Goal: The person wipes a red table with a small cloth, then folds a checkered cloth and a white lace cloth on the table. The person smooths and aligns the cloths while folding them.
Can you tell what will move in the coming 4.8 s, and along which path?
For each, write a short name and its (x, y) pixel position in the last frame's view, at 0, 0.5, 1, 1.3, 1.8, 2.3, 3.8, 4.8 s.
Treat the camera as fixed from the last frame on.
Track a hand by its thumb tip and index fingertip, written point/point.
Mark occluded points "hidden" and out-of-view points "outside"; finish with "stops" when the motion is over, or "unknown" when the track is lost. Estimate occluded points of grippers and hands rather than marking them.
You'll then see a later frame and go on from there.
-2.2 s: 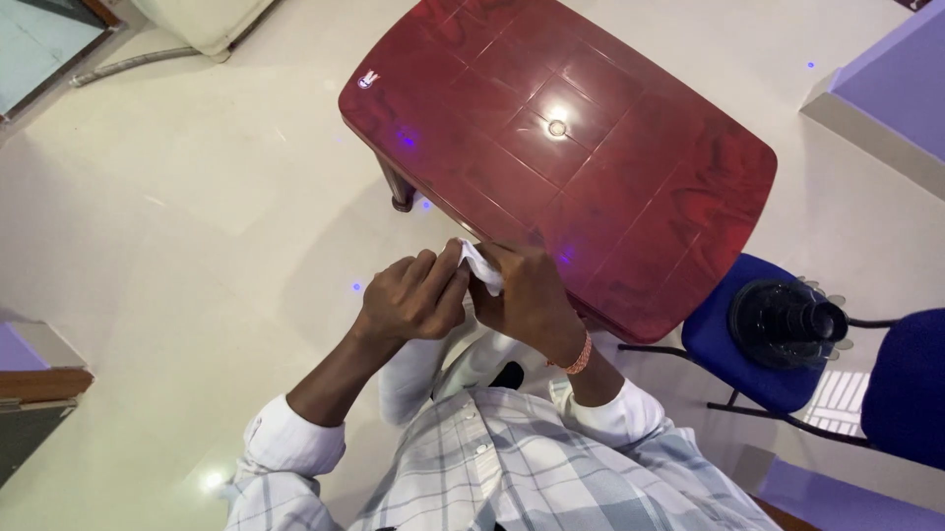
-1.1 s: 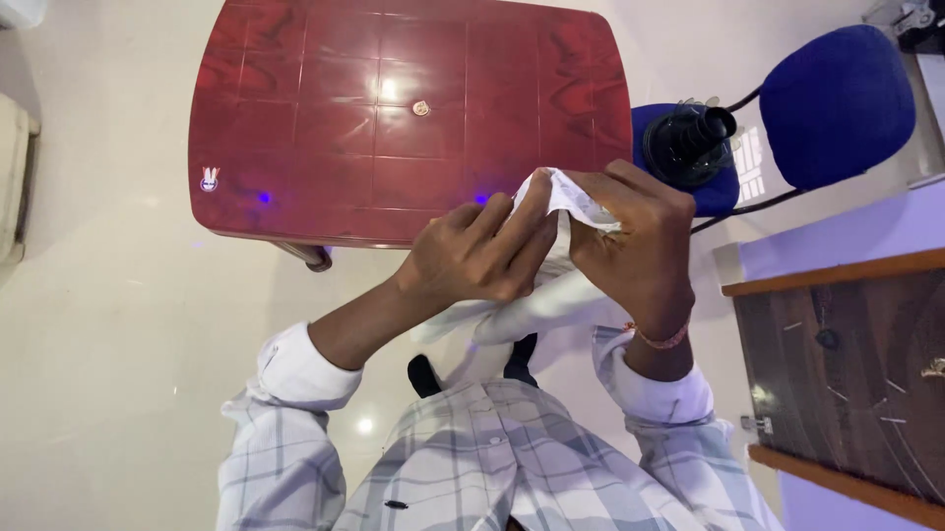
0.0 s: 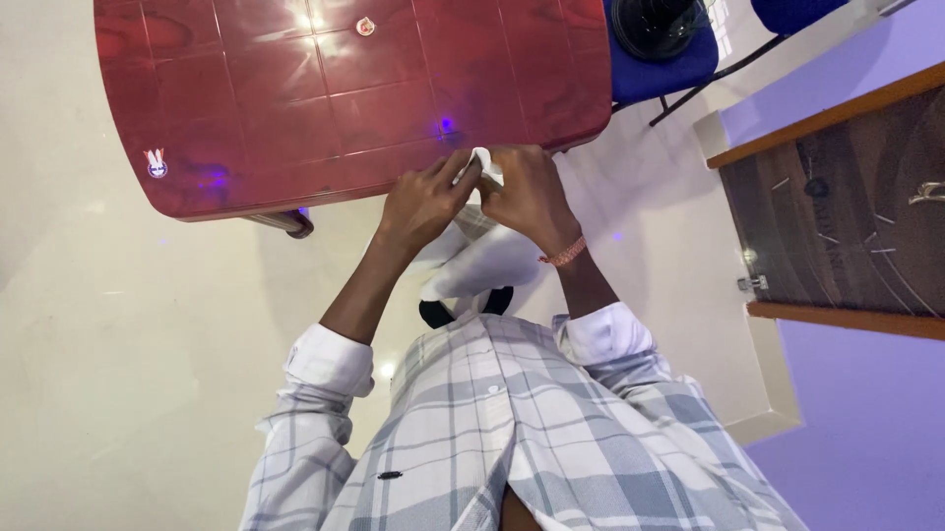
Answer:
checkered tablecloth with white lace trim: (480, 251) (481, 253) (498, 239) (510, 242) (533, 240) (495, 240) (364, 255) (443, 240)
left hand: (461, 188)/(473, 164) (460, 211)/(473, 176) (470, 244)/(461, 210) (478, 259)/(482, 217) (512, 221)/(521, 166) (466, 218)/(467, 157) (294, 231)/(262, 177) (399, 161)/(379, 163)
right hand: (483, 180)/(486, 168) (485, 209)/(497, 194) (512, 214)/(508, 195) (524, 221)/(520, 198) (551, 187)/(548, 155) (506, 194)/(515, 159) (401, 199)/(394, 189) (470, 202)/(467, 185)

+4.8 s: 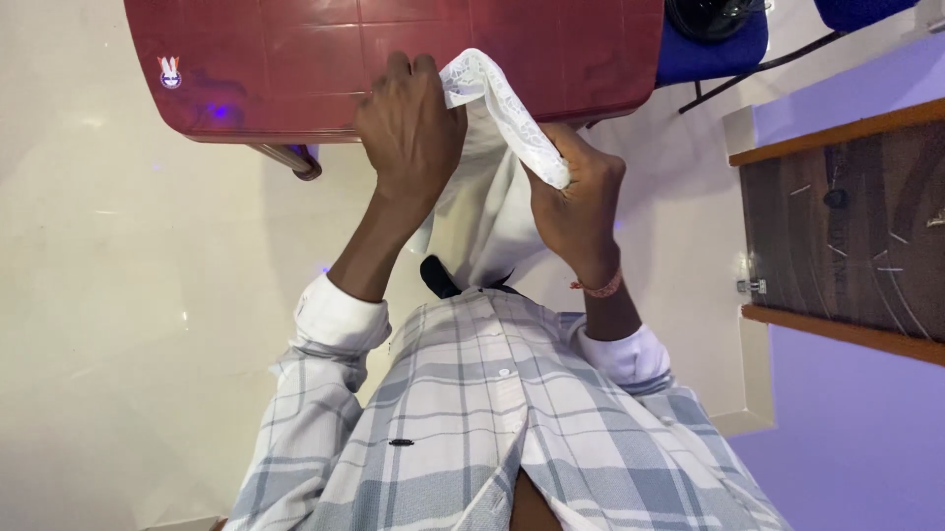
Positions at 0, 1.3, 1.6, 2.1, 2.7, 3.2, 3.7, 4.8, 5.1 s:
checkered tablecloth with white lace trim: (484, 184) (472, 160) (489, 169) (524, 187) (492, 176) (418, 102) outside (389, 7) outside
left hand: (446, 94)/(426, 92) (480, 117)/(507, 54) (438, 96)/(465, 73) (456, 164)/(461, 155) (430, 145)/(424, 108) (309, 17)/outside outside outside outside
right hand: (524, 145)/(525, 126) (527, 119)/(527, 124) (544, 106)/(549, 108) (573, 137)/(582, 136) (574, 170)/(594, 158) (572, 35)/(585, 19) outside outside outside

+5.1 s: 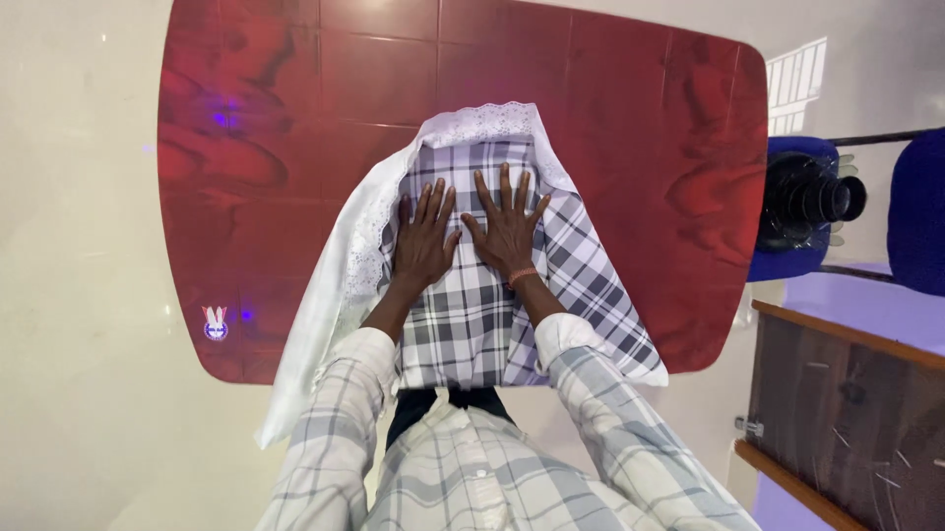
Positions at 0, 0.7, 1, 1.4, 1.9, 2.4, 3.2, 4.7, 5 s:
checkered tablecloth with white lace trim: (465, 265) (459, 255) (448, 254) (449, 261) (447, 292) (428, 338) (405, 346) (339, 325) (319, 301)
left hand: (460, 233)/(451, 189) (458, 191)/(454, 146) (449, 204)/(446, 157) (405, 331)/(389, 302) (321, 378)/(310, 344) (269, 361)/(275, 346) (217, 350)/(239, 319) (174, 269)/(206, 270) (187, 233)/(201, 234)
right hand: (461, 216)/(478, 174) (463, 201)/(479, 160) (458, 214)/(476, 174) (412, 324)/(420, 282) (359, 380)/(364, 335) (291, 414)/(314, 375) (192, 377)/(224, 322) (226, 319)/(244, 295) (211, 286)/(234, 262)

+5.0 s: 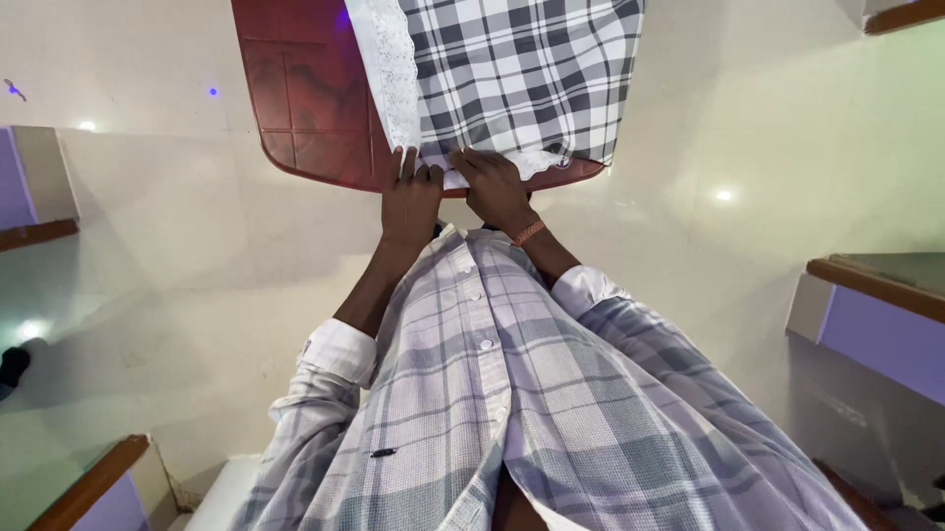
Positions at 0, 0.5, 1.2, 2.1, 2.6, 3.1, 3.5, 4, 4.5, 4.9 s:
checkered tablecloth with white lace trim: (502, 77) (477, 108) (469, 129) (473, 141) (491, 125) (471, 126) (424, 149) (420, 157) (428, 158) (446, 152)
left hand: (428, 186)/(430, 175) (340, 181)/(337, 166) (366, 205)/(357, 162) (373, 168)/(344, 128) (364, 169)/(285, 110) (359, 185)/(306, 125) (310, 195)/(276, 119) (420, 239)/(437, 183) (409, 220)/(434, 176) (402, 215)/(428, 174)
right hand: (475, 177)/(456, 152) (421, 184)/(402, 161) (397, 190)/(380, 168) (379, 172)/(381, 126) (359, 169)/(348, 123) (371, 179)/(369, 131) (366, 220)/(370, 174) (439, 218)/(468, 186) (454, 231)/(477, 192) (464, 237)/(486, 193)

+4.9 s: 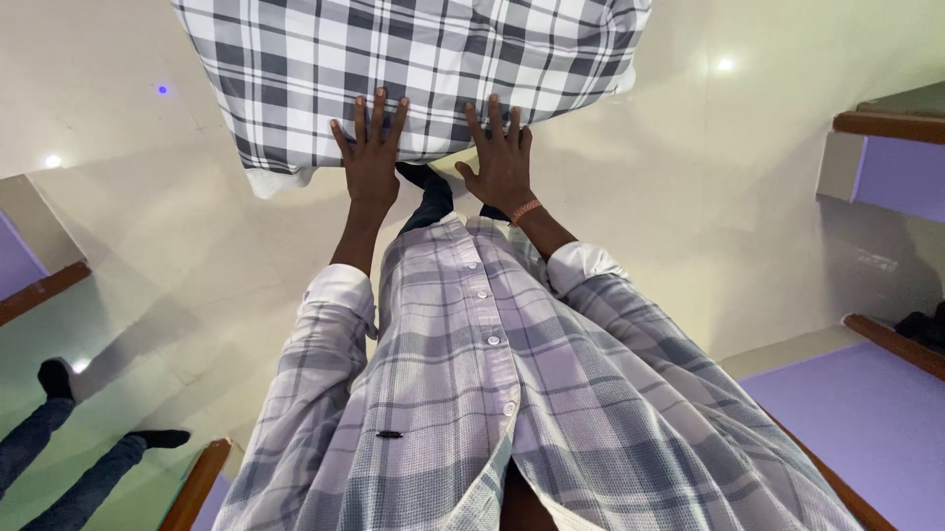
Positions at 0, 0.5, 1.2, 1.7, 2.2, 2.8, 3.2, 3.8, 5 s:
checkered tablecloth with white lace trim: (413, 71) (423, 52) outside outside outside outside outside outside outside
left hand: (384, 155)/(400, 98) (432, 162)/(411, 101) (356, 197)/(315, 134) (109, 193)/(41, 120) outside unknown
right hand: (458, 163)/(471, 103) (436, 154)/(418, 88) (370, 188)/(322, 116) (124, 185)/(56, 97) (47, 32)/outside outside outside outside outside

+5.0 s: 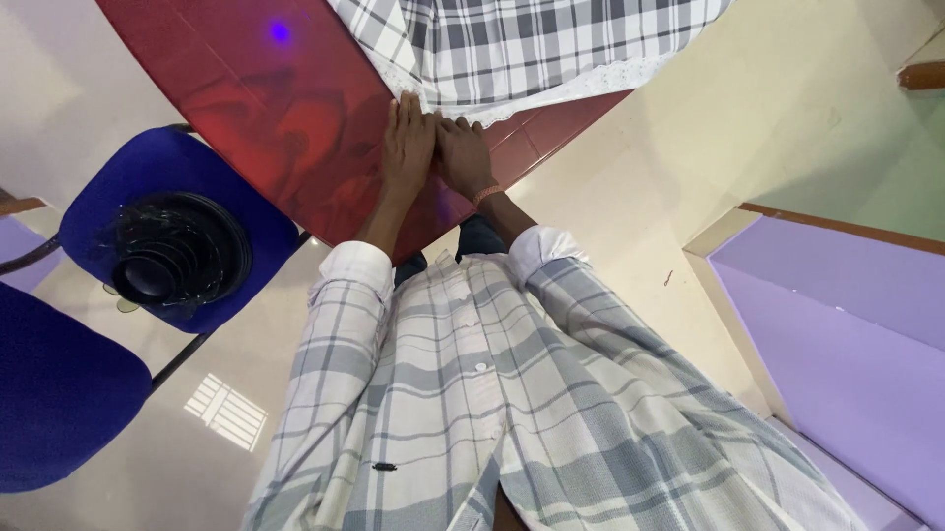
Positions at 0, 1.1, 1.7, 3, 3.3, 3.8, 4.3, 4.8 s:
checkered tablecloth with white lace trim: (524, 41) (482, 13) outside outside outside outside outside outside
left hand: (429, 135)/(431, 110) (415, 128)/(414, 121) (371, 102)/(391, 65) (327, 37)/(335, 4) (323, 53)/(339, 17) (313, 36)/(328, 7) (293, 39)/(311, 9) (283, 60)/(294, 23)
right hand: (434, 157)/(433, 128) (433, 136)/(431, 123) (381, 115)/(382, 99) (361, 97)/(355, 70) (339, 71)/(336, 42) (335, 74)/(330, 45) (323, 86)/(317, 46) (302, 84)/(302, 38)

